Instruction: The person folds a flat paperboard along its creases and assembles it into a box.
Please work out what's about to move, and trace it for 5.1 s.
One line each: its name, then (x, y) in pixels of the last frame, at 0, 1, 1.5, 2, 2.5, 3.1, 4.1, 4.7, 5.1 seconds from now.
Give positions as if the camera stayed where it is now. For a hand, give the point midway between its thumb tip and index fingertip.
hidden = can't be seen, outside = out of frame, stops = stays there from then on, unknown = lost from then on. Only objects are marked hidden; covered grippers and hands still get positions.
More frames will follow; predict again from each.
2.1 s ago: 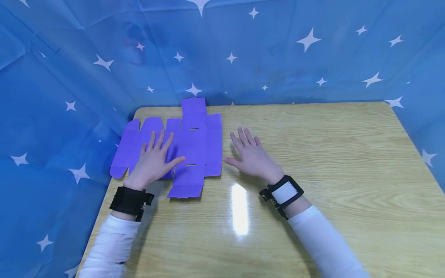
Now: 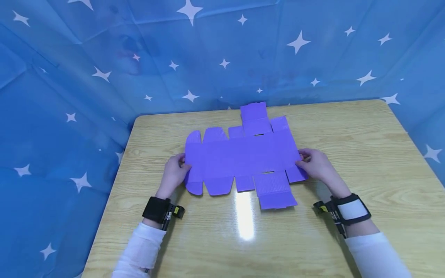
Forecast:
purple paperboard box blank: (243, 157) (255, 161) (254, 161) (256, 166) (256, 166) (255, 168) (259, 169) stops
left hand: (186, 159) (200, 139) (195, 155) (198, 175) (209, 157) (211, 167) (223, 187) (226, 177) (250, 174)
right hand: (295, 157) (315, 175) (313, 156) (309, 140) (322, 160) (317, 155) (308, 132) stops

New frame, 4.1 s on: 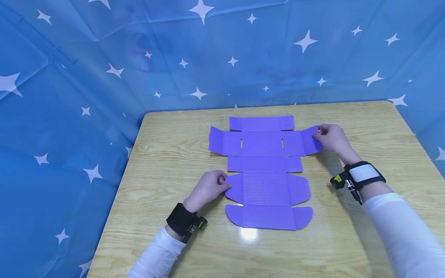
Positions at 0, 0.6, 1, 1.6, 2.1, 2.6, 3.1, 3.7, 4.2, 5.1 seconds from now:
left hand: (229, 183) (232, 173) (256, 171) (265, 184) unknown
right hand: (314, 131) (314, 131) (315, 131) (315, 131) (313, 128) (285, 123) (271, 122) (277, 119) (278, 121) (282, 129)

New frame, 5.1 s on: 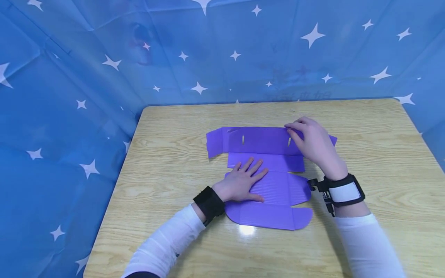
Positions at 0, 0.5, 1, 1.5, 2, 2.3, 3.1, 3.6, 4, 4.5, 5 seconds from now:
right hand: (285, 128) (284, 136) (283, 138) (283, 139) (283, 138) (283, 138) (282, 141) (280, 144) (278, 148) stops

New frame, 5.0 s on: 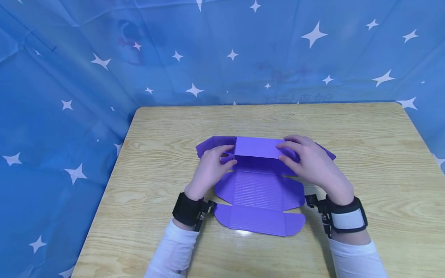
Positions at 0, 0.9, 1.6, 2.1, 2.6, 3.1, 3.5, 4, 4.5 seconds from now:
left hand: (234, 154) (223, 158) (230, 157) (235, 157) (234, 159) (235, 158) (235, 158) (234, 160) (232, 156)

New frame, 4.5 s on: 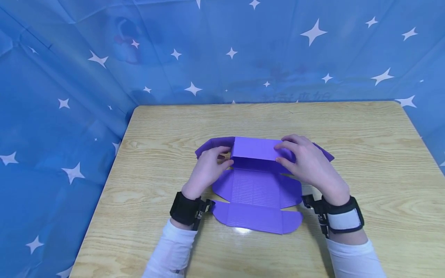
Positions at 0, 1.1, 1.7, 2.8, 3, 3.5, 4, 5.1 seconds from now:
left hand: (231, 155) (205, 154) (218, 151) (218, 159) (221, 162) (226, 158) (229, 159) (232, 156)

